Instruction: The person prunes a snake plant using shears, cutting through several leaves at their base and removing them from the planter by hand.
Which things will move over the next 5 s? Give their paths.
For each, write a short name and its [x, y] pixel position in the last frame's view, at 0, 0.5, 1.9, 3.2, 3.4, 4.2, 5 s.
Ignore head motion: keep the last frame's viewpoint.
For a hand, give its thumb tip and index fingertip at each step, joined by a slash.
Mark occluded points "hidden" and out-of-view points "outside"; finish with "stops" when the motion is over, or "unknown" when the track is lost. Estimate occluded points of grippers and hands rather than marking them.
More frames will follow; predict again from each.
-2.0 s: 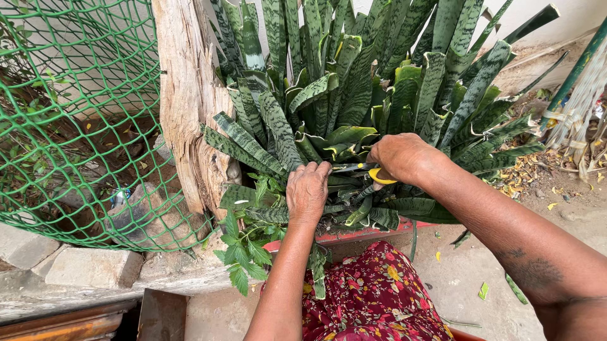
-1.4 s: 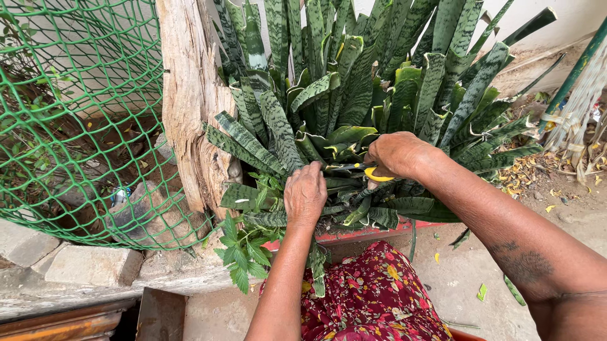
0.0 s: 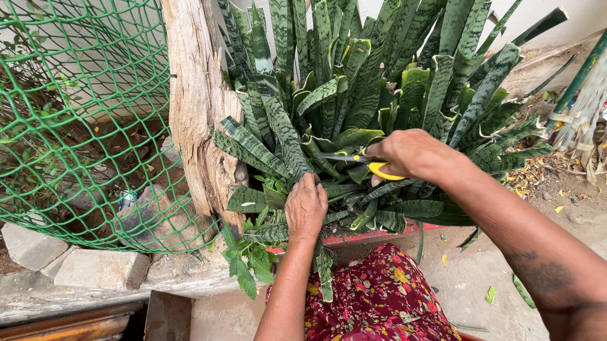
yellow-handled scissors: [366, 161] [398, 151] [421, 211] [363, 175] [361, 170] [371, 174] [368, 178]
left hand: [319, 187]/[313, 179] [343, 179]/[334, 169] [348, 166]/[350, 147] [347, 153]/[344, 145] stops
right hand: [374, 182]/[366, 155] [390, 195]/[403, 139] [416, 236]/[408, 208] [350, 192]/[368, 175] [349, 186]/[366, 171] [360, 187]/[367, 184] [356, 192]/[364, 182]

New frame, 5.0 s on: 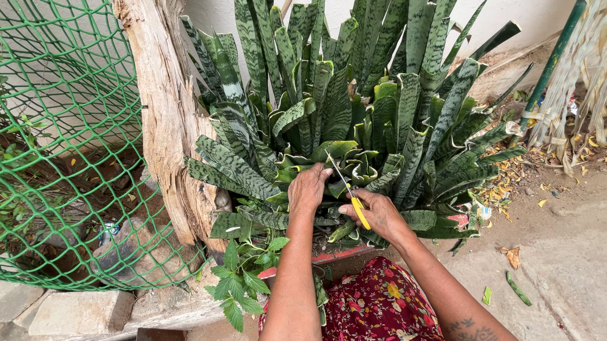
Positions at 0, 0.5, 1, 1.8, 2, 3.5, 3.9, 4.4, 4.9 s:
left hand: [330, 169]/[322, 166] [325, 165]/[317, 163] [332, 187]/[327, 174] [328, 190]/[325, 176] stops
right hand: [340, 210]/[347, 197] [337, 205]/[341, 203] [349, 202]/[349, 214] [338, 221]/[351, 223] [335, 218]/[348, 214] [338, 227]/[361, 215] [333, 221]/[359, 204] [337, 216]/[356, 203] [331, 213]/[355, 203]

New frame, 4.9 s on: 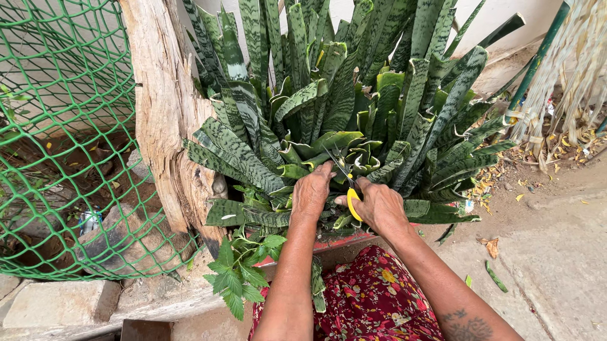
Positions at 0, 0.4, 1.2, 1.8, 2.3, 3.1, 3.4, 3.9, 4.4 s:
yellow-handled scissors: [351, 183] [358, 185] [365, 187] [415, 150] [390, 177] [376, 192] [373, 201] [372, 207] [367, 202]
left hand: [328, 174]/[330, 164] [326, 174]/[331, 163] [330, 176]/[329, 164] [347, 165]/[344, 149] [323, 110]/[309, 94] [320, 176]/[331, 152] [330, 172]/[333, 149] [338, 169]/[341, 148] [337, 173]/[343, 150]
right hand: [336, 200]/[359, 191] [350, 202]/[366, 198] [358, 208]/[361, 192] [406, 166]/[401, 151] [392, 194]/[379, 178] [377, 221]/[368, 198] [371, 225]/[363, 205] [380, 220]/[359, 216] [373, 215]/[355, 210]

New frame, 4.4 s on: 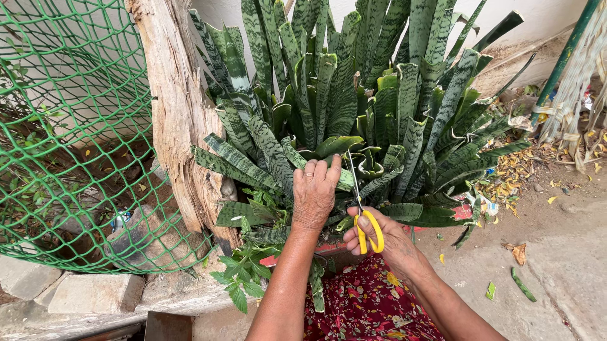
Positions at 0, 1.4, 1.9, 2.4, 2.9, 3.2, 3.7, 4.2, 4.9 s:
yellow-handled scissors: [360, 205] [388, 192] [387, 199] [384, 207] [394, 205] [397, 204] [395, 196] [405, 209] [399, 204]
left hand: [331, 177]/[335, 154] [336, 127]/[320, 94] [324, 100]/[322, 90] [347, 153]/[341, 158] [380, 169]/[365, 169] [377, 167]/[363, 167] [378, 180]/[362, 176] [371, 173]/[355, 172] [372, 182]/[358, 180]
right hand: [364, 217]/[349, 212] [384, 211]/[376, 194] [385, 225]/[373, 200] [376, 237]/[374, 205] [376, 235]/[394, 208] [386, 233]/[396, 214] [381, 228]/[398, 204] [387, 253]/[410, 203] [393, 233]/[403, 209]

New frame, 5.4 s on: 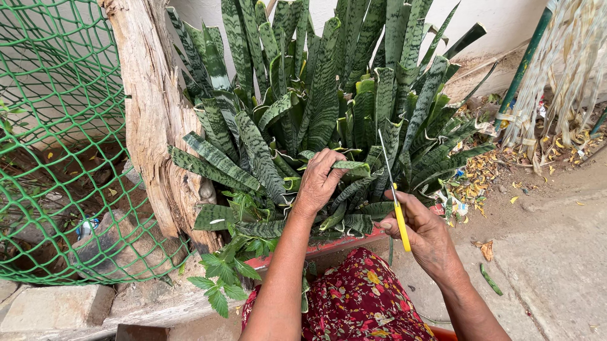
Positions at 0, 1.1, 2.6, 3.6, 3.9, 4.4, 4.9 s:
yellow-handled scissors: [395, 192] [394, 197] [382, 209] [381, 206] [374, 212] [369, 226] [369, 219]
left hand: [349, 167]/[342, 161] [348, 182]/[338, 158] [362, 190]/[353, 176] [355, 194]/[359, 168] [356, 195]/[351, 189] [358, 193]/[348, 184] [360, 199]/[349, 188]
right hand: [385, 223]/[388, 195] [387, 226]/[387, 199] [377, 233]/[383, 206] [377, 228]/[372, 207] [374, 237]/[369, 213] [352, 260]/[379, 217] [353, 253]/[382, 214]

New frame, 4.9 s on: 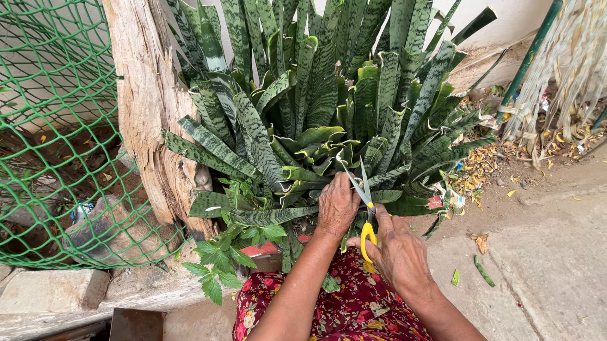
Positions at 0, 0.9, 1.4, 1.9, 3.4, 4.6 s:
yellow-handled scissors: [370, 209] [371, 207] [380, 209] [379, 208] [381, 218] [399, 218]
left hand: [360, 189]/[351, 177] [360, 187]/[350, 176] [363, 195]/[357, 182] [359, 189]/[352, 177] [365, 201]/[358, 191] [339, 173]/[328, 148]
right hand: [353, 243]/[383, 204] [364, 232]/[378, 209] [367, 239]/[391, 213] [370, 229]/[377, 219] [381, 244]/[390, 228] [390, 250]/[395, 214]

